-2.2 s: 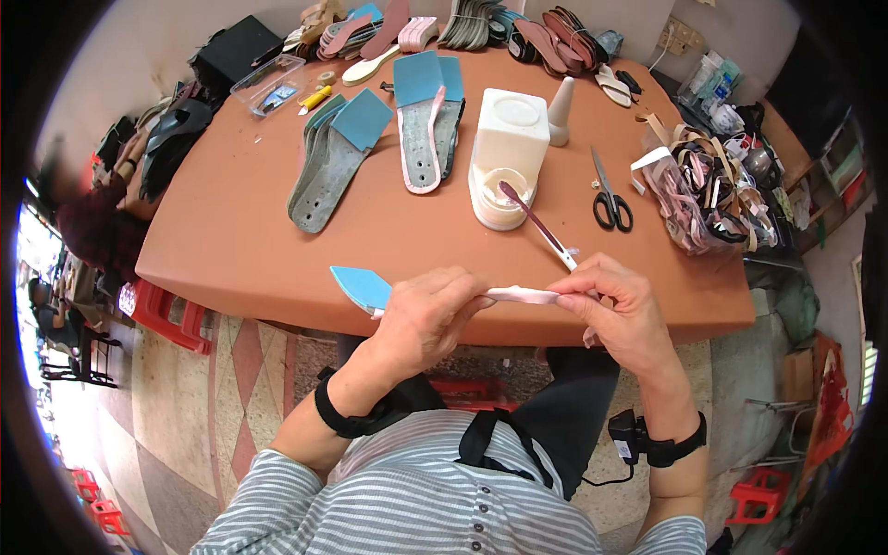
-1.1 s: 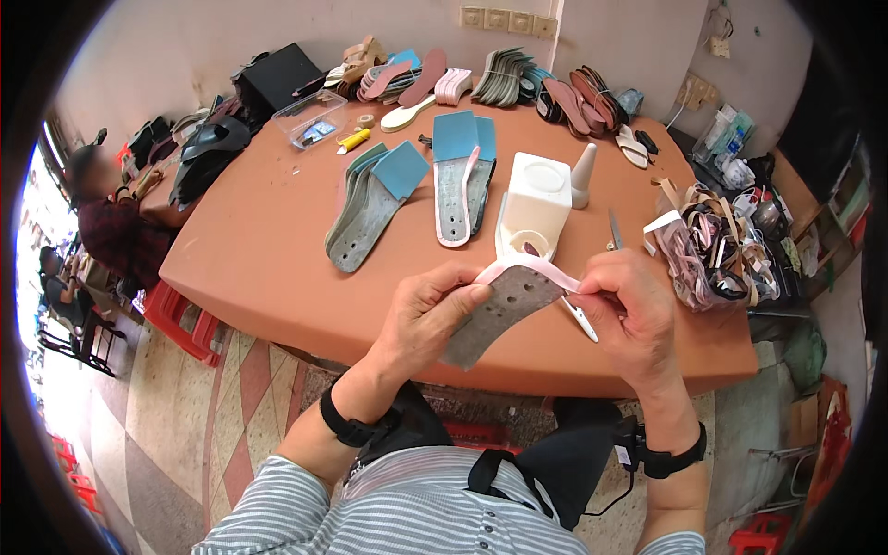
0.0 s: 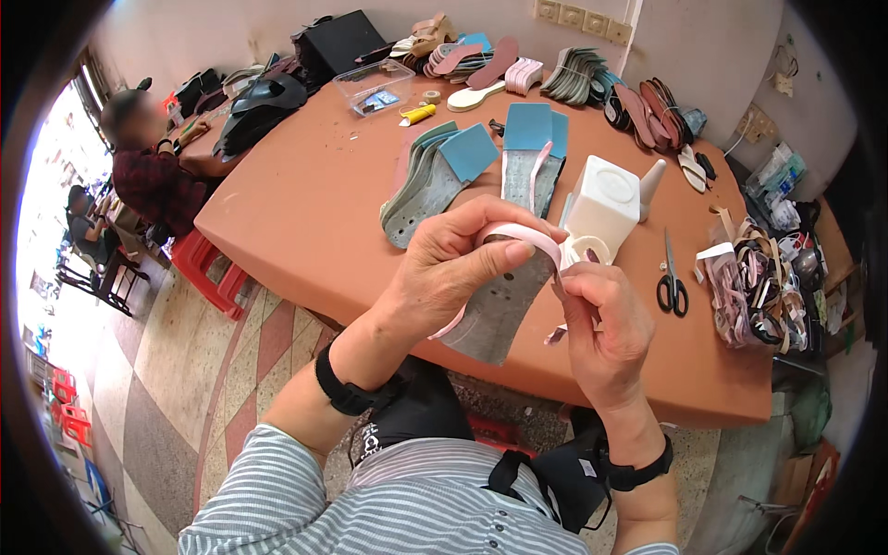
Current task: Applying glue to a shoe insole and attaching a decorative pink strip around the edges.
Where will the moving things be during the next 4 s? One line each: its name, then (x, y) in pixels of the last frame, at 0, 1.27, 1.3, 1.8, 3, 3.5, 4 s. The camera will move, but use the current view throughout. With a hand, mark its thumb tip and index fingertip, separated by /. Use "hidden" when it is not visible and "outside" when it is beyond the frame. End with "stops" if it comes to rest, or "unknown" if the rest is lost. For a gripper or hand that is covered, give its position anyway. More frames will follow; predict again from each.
pink edging strip: (524, 233) (513, 231) (512, 230) (505, 225) (501, 219) (509, 225) (507, 231)
left hand: (525, 246)/(535, 230) (508, 242)/(535, 246) (505, 243)/(531, 251) (501, 236)/(524, 241) (496, 230)/(516, 226) (505, 241)/(524, 237) (501, 244)/(521, 243)
right hand: (561, 291)/(570, 283) (529, 326)/(524, 309) (529, 326)/(523, 308) (523, 339)/(524, 311) (517, 346)/(521, 340) (520, 336)/(526, 332) (521, 308)/(519, 298)

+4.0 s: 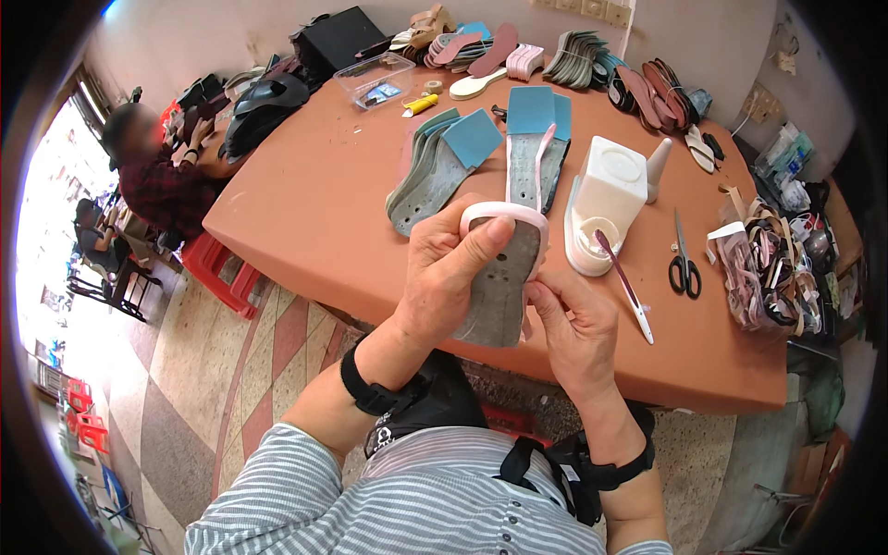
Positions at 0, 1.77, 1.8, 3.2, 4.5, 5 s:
grey insole with blue toe pad: (498, 286) (534, 318) (534, 323) (555, 330) stops
pink edging strip: (508, 211) (505, 295) (505, 301) (567, 321) (567, 325) (557, 322)
left hand: (500, 222)/(522, 222) (467, 265)/(417, 210) (463, 268)/(397, 204) (535, 327)/(540, 312) stops
right hand: (527, 290)/(524, 280) (560, 340)/(566, 330) (561, 339)/(567, 330) (610, 313)/(601, 308) (609, 340)/(596, 329) (573, 340)/(573, 316)

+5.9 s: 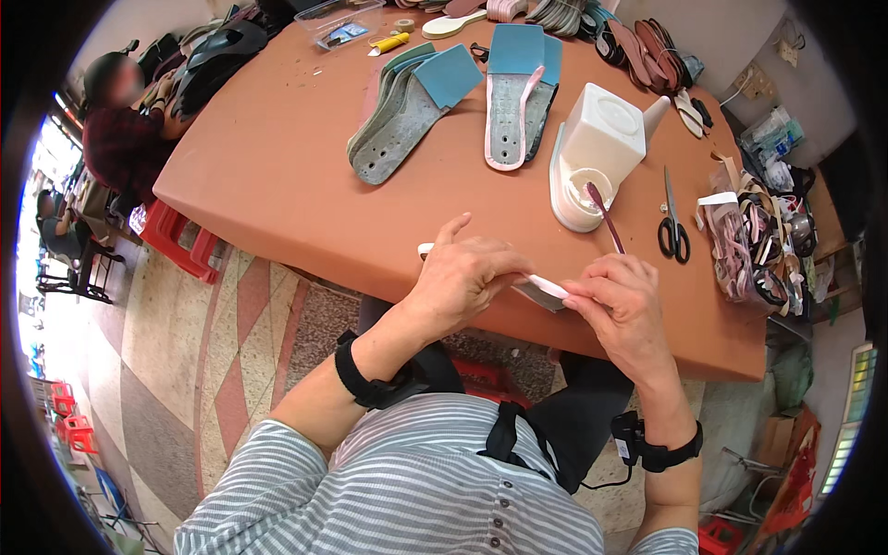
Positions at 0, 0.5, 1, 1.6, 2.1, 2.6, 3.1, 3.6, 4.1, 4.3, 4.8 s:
grey insole with blue toe pad: (536, 293) (515, 287) (523, 285) (516, 284) (518, 283) (516, 282) (517, 283) (517, 281) (513, 282) stops
pink edging strip: (547, 286) (520, 282) (518, 273) (512, 272) (513, 271) (513, 268) (516, 271) (512, 270) (510, 272) (506, 274) (501, 274)
left hand: (517, 280)/(525, 269) (504, 279)/(513, 266) (461, 261)/(467, 251) (448, 252)/(455, 248) (453, 253)/(457, 248) (458, 251)/(462, 246) (459, 255)/(463, 248) (459, 258)/(463, 250) (455, 257)/(455, 252) (447, 260)/(449, 255) (437, 256)/(438, 251)
right hand: (570, 302)/(572, 290) (529, 293)/(541, 287) (558, 302)/(569, 296) (549, 296)/(558, 294) (552, 299)/(561, 297) (555, 297)/(562, 296) (558, 300)/(567, 298) (558, 301)/(568, 298) (551, 301)/(562, 296) (549, 302)/(560, 296) (541, 301)/(551, 297)

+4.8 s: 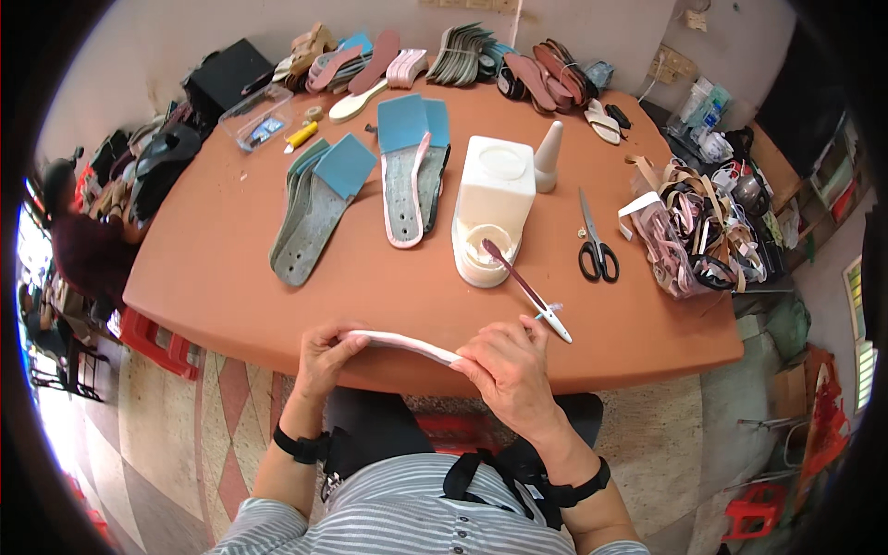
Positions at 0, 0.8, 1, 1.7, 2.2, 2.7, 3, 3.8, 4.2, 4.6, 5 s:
grey insole with blue toe pad: (427, 351) (442, 352) (447, 349) (454, 352) (456, 351) (456, 353) (456, 356) (422, 276) (507, 336) (518, 353) (511, 353)
pink edging strip: (419, 344) (444, 348) (452, 344) (471, 346) (468, 344) (466, 346) (465, 352) (412, 289) (512, 374) (540, 379) (544, 366)
left hand: (363, 338)/(364, 332) (443, 361)/(450, 336) (447, 355)/(455, 335) (444, 350)/(449, 339) (446, 348)/(451, 338) (458, 355)/(457, 340) (460, 357)/(453, 349) (369, 335)/(369, 309) (424, 380)/(437, 348) (450, 457)/(453, 354) (453, 392)/(466, 399)
right hand: (456, 362)/(464, 356) (454, 354)/(461, 349) (456, 349)/(467, 344) (636, 330)/(632, 314) (655, 360)/(656, 329) (479, 352)/(481, 338) (480, 356)/(482, 348) (536, 365)/(541, 349) (472, 364)/(468, 350) (509, 382)/(507, 348) (509, 380)/(501, 355)

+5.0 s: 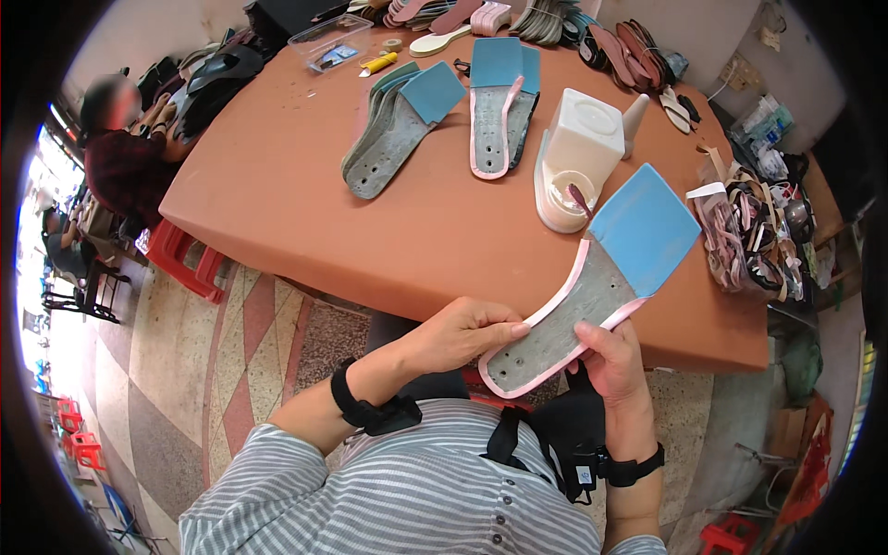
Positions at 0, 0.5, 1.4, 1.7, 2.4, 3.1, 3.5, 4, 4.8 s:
grey insole with blue toe pad: (586, 298) (566, 301) (562, 303) (547, 307) (501, 247) (501, 251) (503, 252) (485, 263) (534, 253)
pink edging strip: (615, 318) (596, 321) (592, 319) (579, 319) (537, 257) (535, 258) (533, 255) (465, 267) (520, 291)
left hand: (523, 329)/(529, 340) (544, 318)/(548, 334) (529, 335)/(535, 349) (532, 340)/(543, 335) (499, 274)/(509, 264) (501, 273)/(507, 268) (508, 287)/(514, 275) (521, 315)/(512, 257) (529, 356)/(540, 302)
right hand: (582, 324)/(572, 301) (558, 340)/(545, 324) (559, 339)/(545, 321) (544, 343)/(533, 335) (749, 273)/(725, 239) (546, 349)/(545, 350) (544, 352)/(552, 352) (686, 300)/(693, 267) (508, 342)/(529, 267)

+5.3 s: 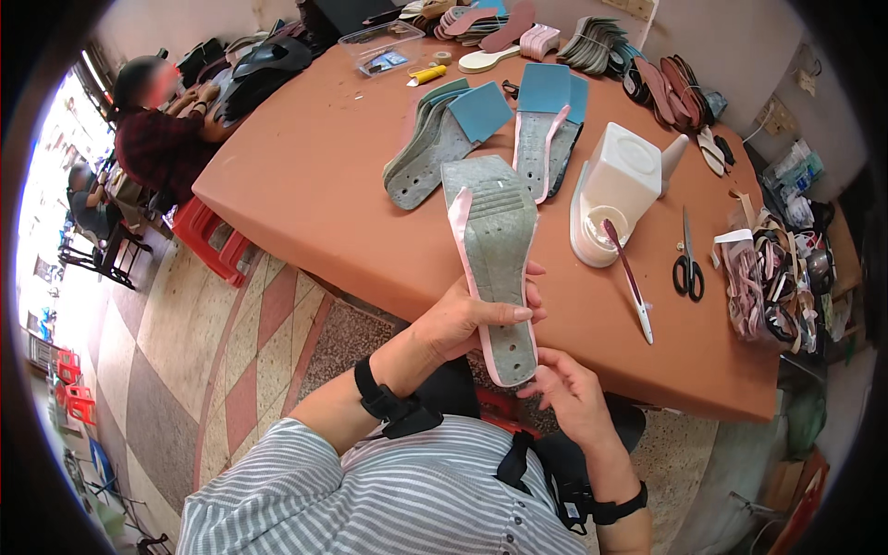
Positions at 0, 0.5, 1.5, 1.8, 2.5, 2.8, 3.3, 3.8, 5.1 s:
grey insole with blue toe pad: (497, 264) (490, 268) (515, 269) (520, 281) (551, 294) (565, 318) (491, 165) (541, 106) (533, 137)
pink edging strip: (470, 277) (465, 274) (546, 274) (551, 291) (571, 316) (583, 342) (510, 190) (557, 124) (547, 151)
left hand: (526, 314)/(533, 270) (523, 288)/(524, 259) (483, 247)/(510, 254) (482, 246)/(511, 267) (531, 367)/(543, 356) (527, 389)/(538, 379) (488, 224)/(494, 215) (543, 152)/(541, 146) (527, 206)/(501, 146)
right hand: (539, 371)/(528, 356) (508, 376)/(542, 327) (511, 362)/(492, 373) (511, 380)/(492, 391) (590, 317)/(578, 323) (605, 314)/(596, 312) (678, 337)/(689, 328) stops

